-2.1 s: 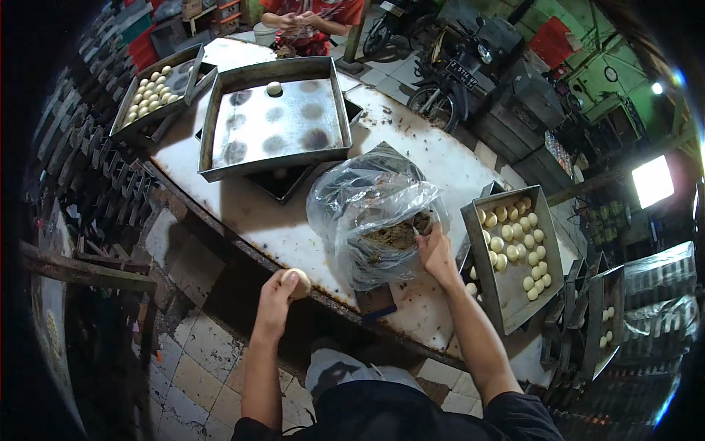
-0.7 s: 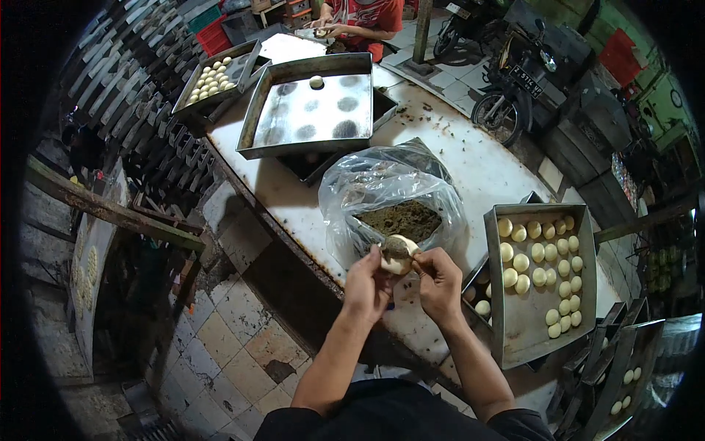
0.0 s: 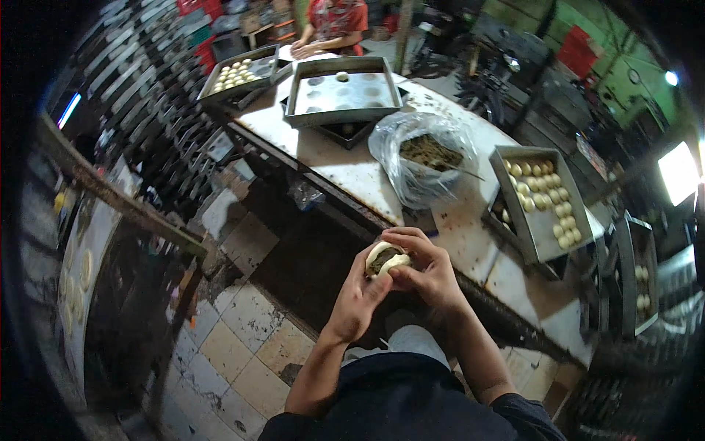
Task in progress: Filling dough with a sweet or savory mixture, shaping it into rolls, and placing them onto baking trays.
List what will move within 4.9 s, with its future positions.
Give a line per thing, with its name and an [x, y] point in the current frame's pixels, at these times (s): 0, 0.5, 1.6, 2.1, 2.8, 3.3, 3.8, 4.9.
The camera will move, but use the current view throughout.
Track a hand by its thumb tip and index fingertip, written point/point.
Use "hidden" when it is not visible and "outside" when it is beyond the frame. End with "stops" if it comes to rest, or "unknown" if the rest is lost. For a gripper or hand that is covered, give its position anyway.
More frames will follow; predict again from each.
dough ball: [387, 260] [437, 388] [588, 389] [602, 287] [625, 260] [634, 246] stops
dough ball: [557, 232] [557, 232] [557, 232] [557, 232] [555, 245] [540, 266] [436, 264] [432, 194]
metal spoon: [465, 172] [465, 172] [465, 172] [465, 172] [465, 172] [465, 172] [465, 172] [443, 185]
left hand: [382, 263]/[387, 245] [434, 374]/[437, 350] [576, 371]/[565, 376] [590, 295]/[597, 287] [553, 251]/[550, 237] [547, 270]/[547, 259] [431, 262]/[436, 262] [435, 197]/[434, 203]
right hand: [390, 275]/[387, 237] [440, 359]/[447, 345] [569, 371]/[571, 365] [588, 298]/[583, 290] [633, 250]/[639, 250] [589, 293]/[579, 289] [462, 239]/[461, 235] [446, 186]/[446, 186]

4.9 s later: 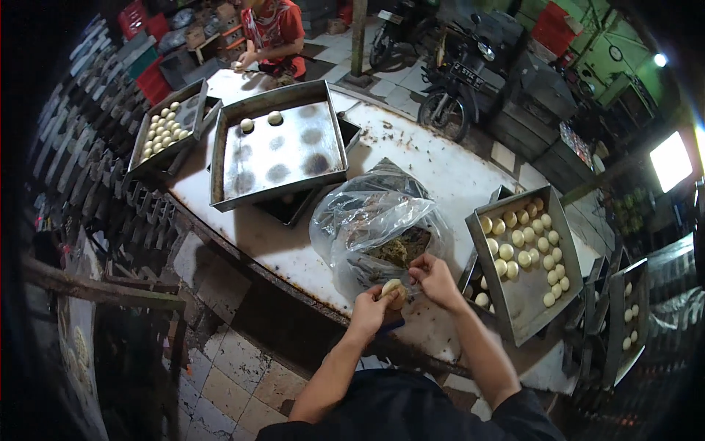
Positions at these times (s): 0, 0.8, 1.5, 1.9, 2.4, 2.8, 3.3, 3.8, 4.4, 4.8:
dough ball: [393, 292] [368, 309] [387, 427] [469, 434] [529, 428] [598, 357] [639, 286] stops
metal spoon: [409, 266] [425, 250] stops
left hand: [398, 290]/[398, 290] [376, 325]/[371, 299] [391, 440]/[396, 424] outside/[491, 435] [549, 424]/[540, 425] [586, 390]/[588, 385] [569, 315]/[568, 302] [589, 363]/[584, 352] outside/[592, 411] [437, 416]/[439, 350]
right hand: [413, 269]/[413, 266] [393, 321]/[379, 287] [398, 435]/[400, 430] outside [539, 427]/[544, 423] [580, 392]/[575, 377] [640, 291]/[644, 279] [604, 389]/[609, 375] outside/[587, 426] outside/[460, 420]

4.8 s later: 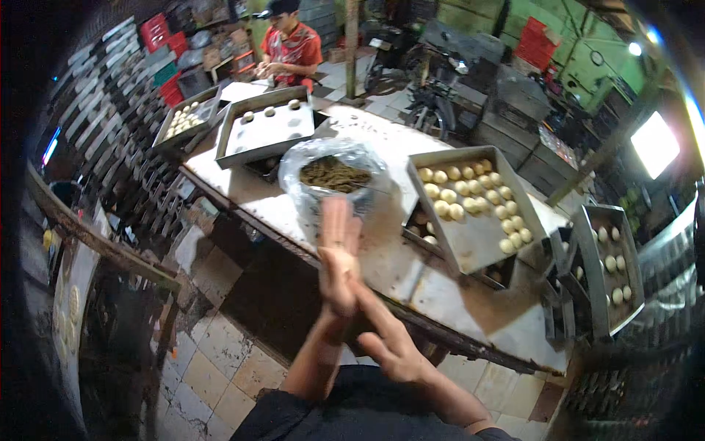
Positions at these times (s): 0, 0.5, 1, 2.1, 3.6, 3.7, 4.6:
left hand: [322, 250]/[336, 207] [241, 285]/[247, 287] [412, 260]/[412, 267] [467, 308]/[466, 308] outside/[342, 438] [351, 435]/[339, 434] [320, 428]/[321, 424]
right hand: [362, 332]/[362, 287] [332, 215]/[322, 204] [416, 270]/[418, 256] [616, 308]/[618, 303] outside outside outside

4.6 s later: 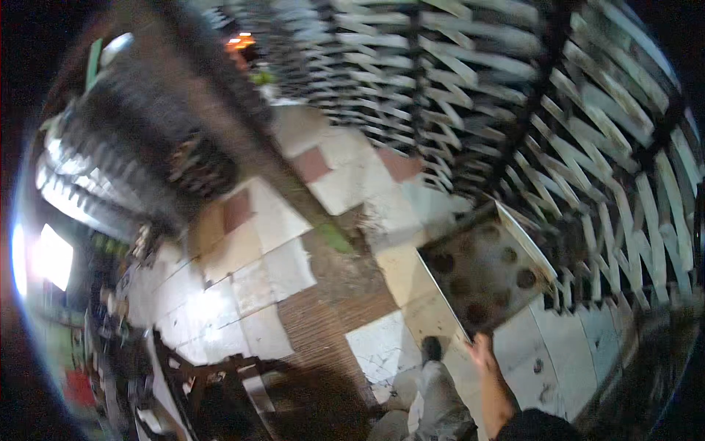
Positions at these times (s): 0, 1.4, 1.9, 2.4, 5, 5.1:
empty metal baking tray with round stains: [486, 270] [115, 349] [121, 351] stops
right hand: [495, 335]/[496, 336] [134, 403]/[130, 383] [135, 378]/[144, 378] [125, 396]/[115, 387] [296, 379]/[303, 375] [319, 360]/[327, 356]

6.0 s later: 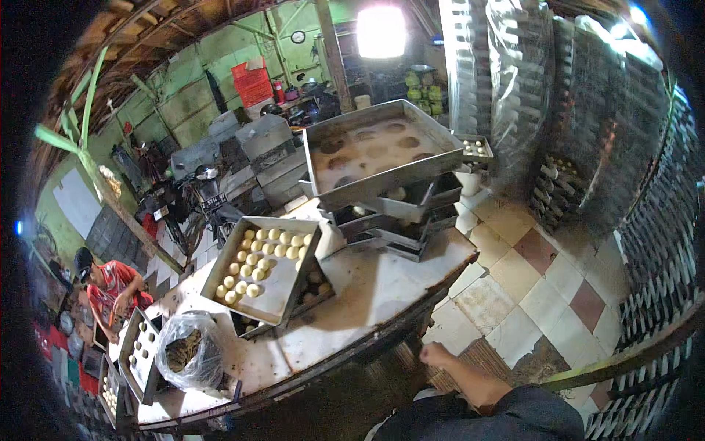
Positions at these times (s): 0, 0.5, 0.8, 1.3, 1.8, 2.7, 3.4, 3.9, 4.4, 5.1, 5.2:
dough ball: [319, 437] [343, 436] outside outside outside [335, 429] outside [390, 365] [364, 395] [328, 430] [321, 420]
empty metal baking tray with round stains: [377, 150] [361, 149] [369, 166] [362, 287] outside [457, 375] [478, 356] [468, 352] [509, 364] [530, 153] [475, 142]
left hand: [344, 431]/[338, 427] [351, 423]/[350, 426] outside outside outside [330, 430]/[328, 431] [367, 436]/[367, 434] [389, 363]/[387, 361] outside [327, 424]/[328, 426] [319, 413]/[323, 416]
right hand: [418, 356]/[421, 359] [458, 139]/[464, 140] [447, 188]/[440, 187] [450, 336]/[451, 308] outside/[302, 440] [473, 385]/[483, 369] [489, 381]/[505, 362] [482, 382]/[498, 359] [549, 345]/[552, 346] [542, 248]/[537, 240] [488, 232]/[481, 227]

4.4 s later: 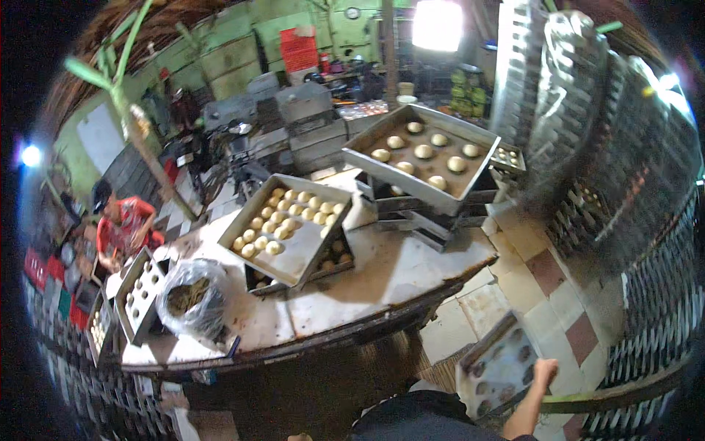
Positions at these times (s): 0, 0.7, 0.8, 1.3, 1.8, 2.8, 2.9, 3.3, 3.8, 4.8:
dough ball: [353, 374] [310, 404] [305, 392] [300, 387] [217, 340] [202, 335] [209, 333] [311, 319] [343, 312] [255, 345]
empty metal baking tray with round stains: [499, 369] [564, 167] [516, 146] [413, 134] stops
left hand: [307, 436]/[307, 431] [310, 397]/[310, 400] [305, 385]/[308, 389] [294, 378]/[301, 380] [223, 340]/[228, 336] [197, 338]/[204, 334] [206, 336]/[213, 332] [301, 317]/[308, 310] [339, 300]/[342, 296] [245, 336]/[261, 341]
right hand: [540, 358]/[542, 361] [560, 257]/[556, 249] [514, 231]/[507, 226] [387, 166]/[417, 176] [208, 325]/[208, 323] [198, 326]/[198, 323] [210, 332]/[209, 329] [314, 330]/[307, 303] [359, 320]/[354, 301] [254, 342]/[249, 337]

